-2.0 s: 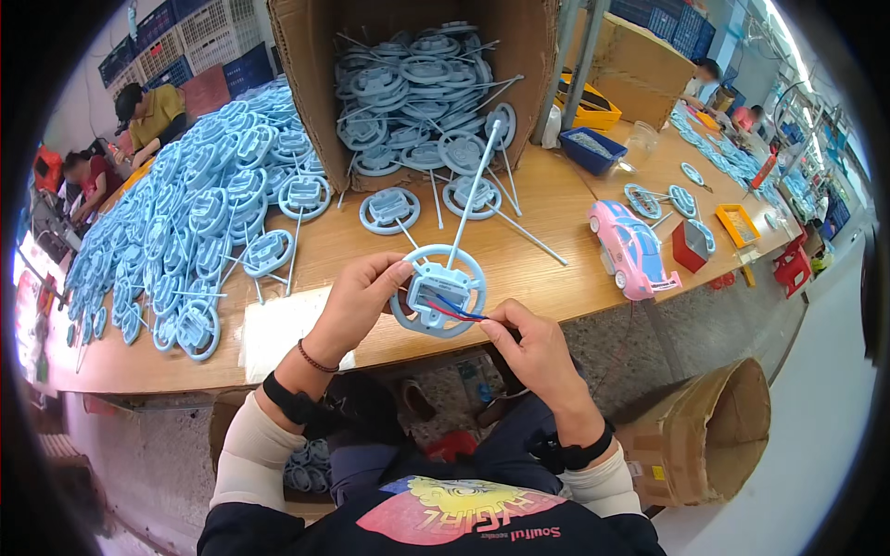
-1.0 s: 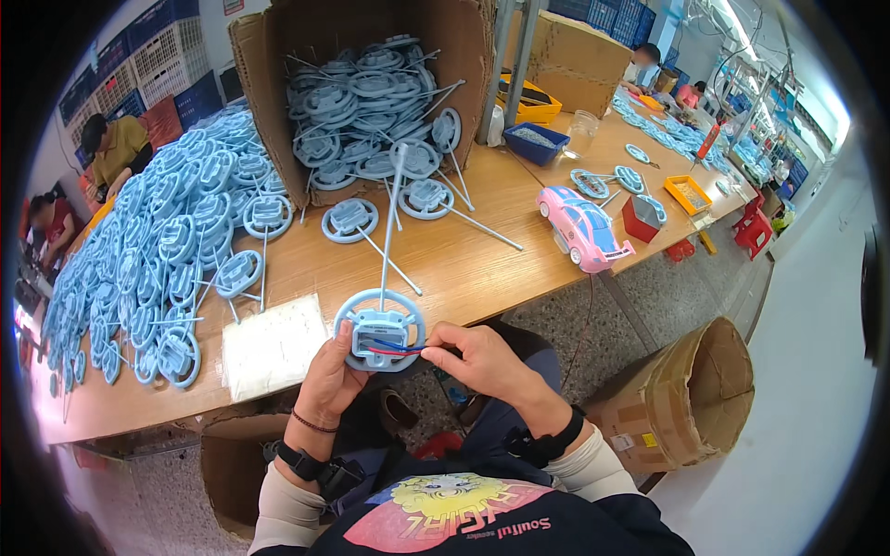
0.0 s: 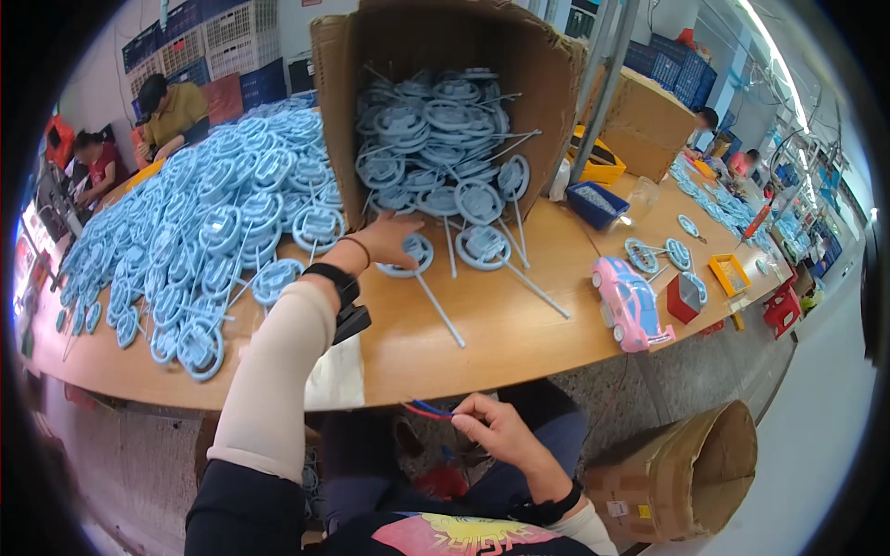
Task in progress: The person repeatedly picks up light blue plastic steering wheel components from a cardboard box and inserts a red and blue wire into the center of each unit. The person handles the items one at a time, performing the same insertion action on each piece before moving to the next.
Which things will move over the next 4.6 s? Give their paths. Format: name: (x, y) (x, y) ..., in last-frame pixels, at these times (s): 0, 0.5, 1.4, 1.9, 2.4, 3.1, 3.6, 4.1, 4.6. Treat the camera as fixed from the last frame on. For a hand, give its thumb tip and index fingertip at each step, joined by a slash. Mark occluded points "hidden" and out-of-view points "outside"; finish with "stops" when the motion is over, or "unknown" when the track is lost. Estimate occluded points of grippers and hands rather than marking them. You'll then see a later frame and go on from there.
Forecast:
red and blue wire lead: (432, 411) (439, 384) (441, 378) (442, 387) (454, 383) (412, 415) (534, 284) (538, 374) (518, 441)
light blue steering wheel: (405, 253) (394, 318) (425, 361) (424, 369) (439, 364) (369, 393) hidden hidden hidden
light blue steering wheel: (483, 246) (483, 246) (483, 246) (483, 246) (483, 246) (483, 246) (482, 245) (474, 349) (426, 480)
left hand: (410, 264)/(417, 219) (399, 299)/(387, 308) (395, 345)/(405, 345) (391, 353)/(404, 356) (405, 350)/(419, 351) (334, 374)/(357, 369) (254, 446)/(259, 422) (452, 368)/(498, 378) (401, 472)/(424, 465)
right hand: (456, 421)/(456, 419) (464, 396)/(465, 392) (468, 387)/(476, 386) (470, 394)/(477, 391) (478, 391)/(483, 387) (439, 417)/(442, 411) (538, 296)/(547, 289) (532, 400)/(537, 395) (534, 444)/(537, 433)

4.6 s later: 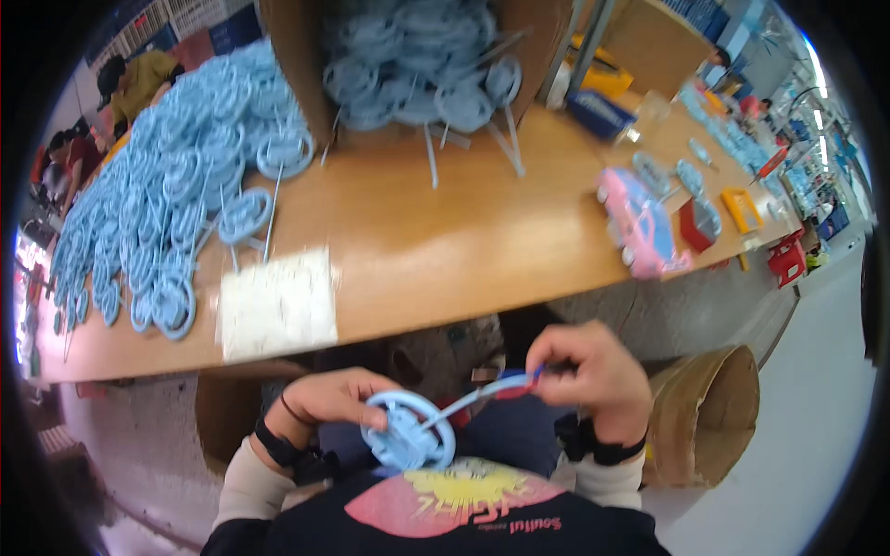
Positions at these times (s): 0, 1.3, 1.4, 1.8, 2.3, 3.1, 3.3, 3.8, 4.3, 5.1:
red and blue wire lead: (515, 384) (414, 393) (407, 398) (394, 409) (429, 355) (502, 278) (506, 284) (508, 273) stops
light blue steering wheel: (407, 432) (389, 377) (382, 379) (370, 388) (234, 450) hidden hidden hidden hidden hidden
light blue steering wheel: hidden hidden hidden hidden hidden hidden hidden hidden (442, 71) (401, 227)
left hand: (383, 421)/(411, 409) (347, 379)/(362, 355) (339, 381)/(355, 360) (325, 387)/(364, 360) (230, 444)/(227, 422) (471, 55)/(473, 43) (471, 17)/outside (440, 85)/(448, 58) (459, 121)/(460, 111) (465, 49)/(475, 39)
right hand: (534, 388)/(537, 374) (448, 399)/(455, 382) (441, 407)/(446, 388) (426, 417)/(433, 401) (458, 367)/(459, 359) (518, 289)/(511, 289) (525, 291)/(517, 285) (523, 283)/(515, 280) (517, 288)/(514, 283) (524, 284)/(518, 278)

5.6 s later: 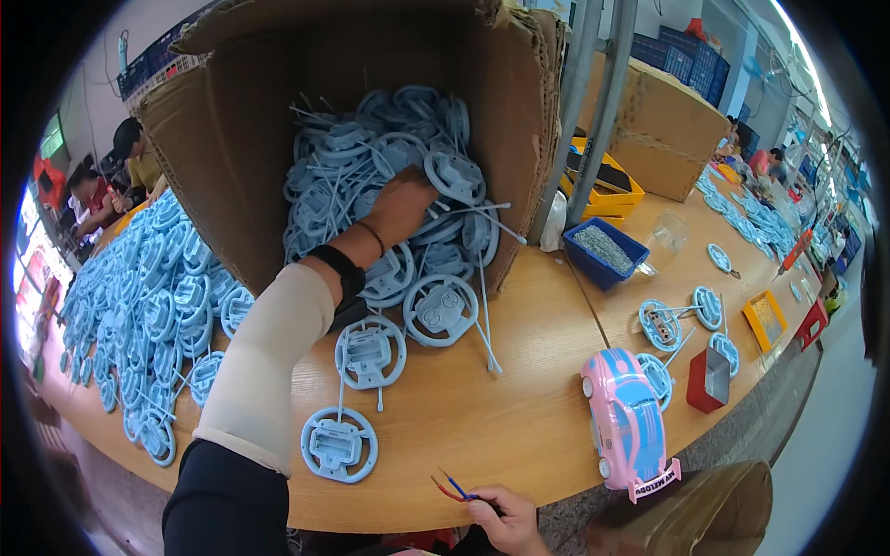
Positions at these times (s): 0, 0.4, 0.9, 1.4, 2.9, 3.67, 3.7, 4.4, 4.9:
red and blue wire lead: (453, 489) (458, 473) (452, 478) (464, 466) (454, 489) (330, 547) (335, 547) (312, 521) (297, 527)
light blue steering wheel: (338, 443) (338, 443) (338, 443) (338, 443) (172, 534) outside outside (288, 530) (265, 516)
light blue steering wheel: (455, 177) (452, 266) (508, 415) stops
light blue steering wheel: (481, 235) (481, 235) (481, 235) (464, 288) (501, 371) stops
left hand: (419, 201)/(440, 190) (394, 273)/(424, 274) (495, 225)/(492, 165) (469, 304)/(457, 244) (181, 516)/(169, 482) outside outside (247, 526)/(267, 509) (238, 506)/(256, 489)
right hand: (470, 503)/(467, 495) (472, 493)/(469, 485) (466, 499)/(463, 491) (475, 488)/(470, 483) (461, 514)/(456, 511) outside outside (325, 544)/(334, 540) (321, 541)/(332, 530)

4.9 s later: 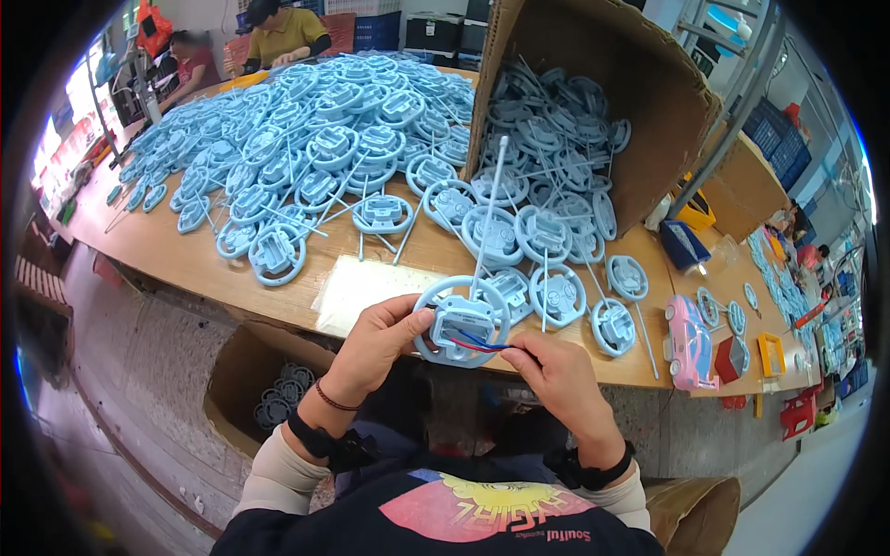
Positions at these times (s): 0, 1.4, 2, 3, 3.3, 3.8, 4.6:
red and blue wire lead: (480, 343) (434, 409) (484, 385) (523, 322) (534, 309) (496, 333) (489, 340)
light blue steering wheel: (462, 321) (336, 378) hidden hidden hidden hidden hidden
light blue steering wheel: (499, 188) (499, 188) (499, 188) (468, 285) (503, 328) (470, 297) (471, 317)
left hand: (428, 310)/(443, 303) (309, 366)/(331, 351) (458, 231)/(458, 216) (485, 287)/(459, 250) (480, 310)/(484, 295) (437, 289)/(448, 282) (437, 299)/(460, 298)
right hand: (509, 354)/(515, 348) (468, 415)/(469, 410) (506, 399)/(506, 397) (535, 341)/(527, 349) (546, 329)/(535, 337) (526, 347)/(525, 344) (513, 355)/(511, 350)

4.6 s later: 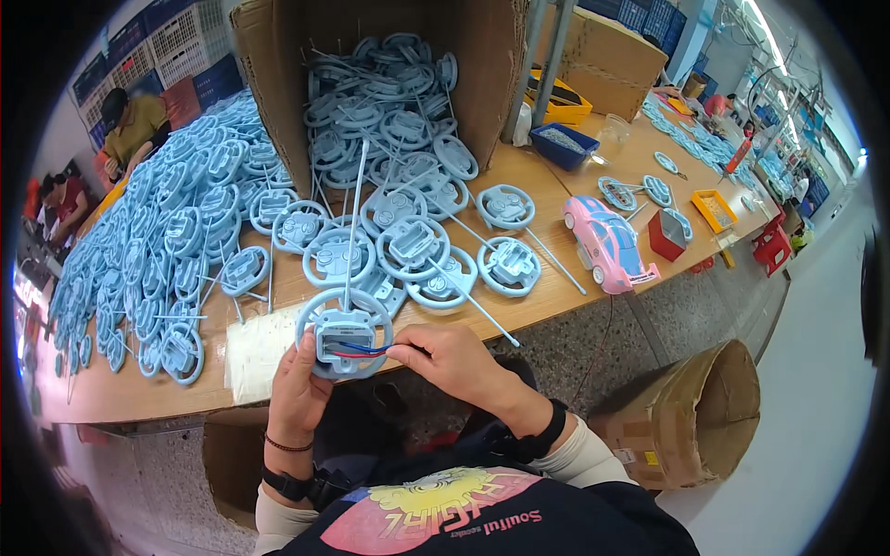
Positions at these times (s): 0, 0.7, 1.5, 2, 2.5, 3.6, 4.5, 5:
red and blue wire lead: (364, 350) (365, 413) (402, 396) (433, 302) (421, 350) (382, 365) (400, 373) (419, 351)
light blue steering wheel: (345, 334) (244, 447) hidden hidden hidden hidden hidden hidden
light blue steering wheel: (299, 227) (299, 227) (308, 226) (360, 295) (383, 377) (364, 349) hidden hidden
light blue steering wheel: (339, 257) (339, 257) (339, 257) (339, 257) (339, 257) (339, 257) (339, 257) (251, 263)
left hand: (302, 335)/(328, 321) (224, 447)/(234, 426) (293, 213)/(283, 211) (359, 318)/(351, 300) (358, 343)/(370, 324) (322, 344)/(354, 329) (312, 303)/(289, 276) (253, 243)/(253, 237)
right hand: (392, 355)/(394, 348) (394, 409)/(397, 403) (431, 398)/(431, 395) (420, 336)/(417, 337) (415, 364)/(409, 365) (410, 369)/(426, 355) (426, 377)/(439, 369) (443, 358)/(454, 354)

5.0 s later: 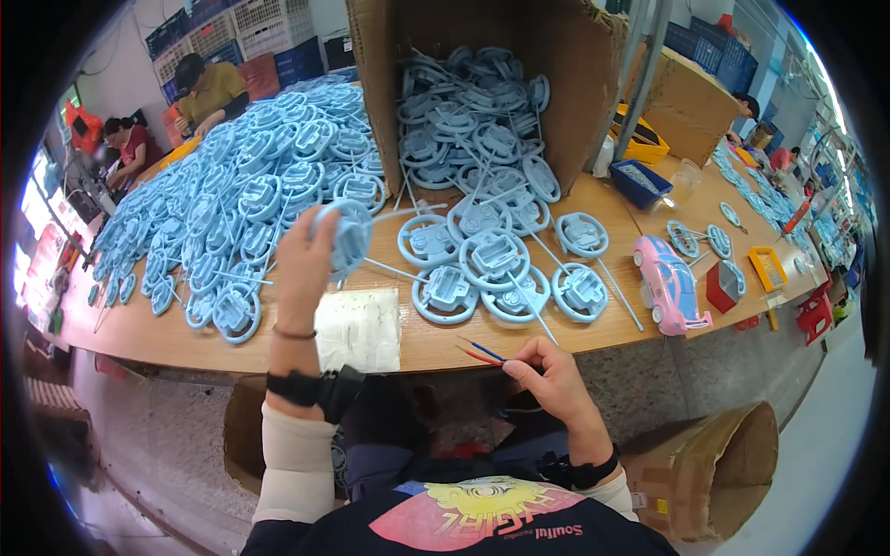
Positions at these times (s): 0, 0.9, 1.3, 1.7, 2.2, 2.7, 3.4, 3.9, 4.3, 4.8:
red and blue wire lead: (485, 354) (444, 344) (442, 353) (427, 365) (537, 298) (516, 380) (445, 391) (446, 382) (442, 386) (497, 301)
light blue steering wheel: (341, 238) (432, 327) (427, 331) (414, 341) (238, 445) hidden hidden hidden hidden hidden
light blue steering wheel: (494, 259) (494, 259) (494, 259) (494, 259) (494, 259) (419, 400) (417, 364) (430, 364) (422, 370) (262, 450)
left hand: (344, 220)/(342, 214) (391, 323)/(402, 308) (382, 327)/(406, 312) (376, 337)/(409, 328) (223, 431)/(225, 416) (400, 361)/(451, 388) (383, 358)/(400, 349) (394, 356)/(412, 348) (387, 361)/(416, 353) (248, 424)/(246, 403)
right hand: (507, 366)/(517, 364) (472, 356)/(493, 355) (467, 365)/(487, 361) (457, 377)/(472, 371) (536, 324)/(550, 315) (527, 379)/(523, 365) (478, 395)/(489, 386) (474, 388)/(489, 380) (468, 394)/(483, 385) (509, 319)/(519, 302)

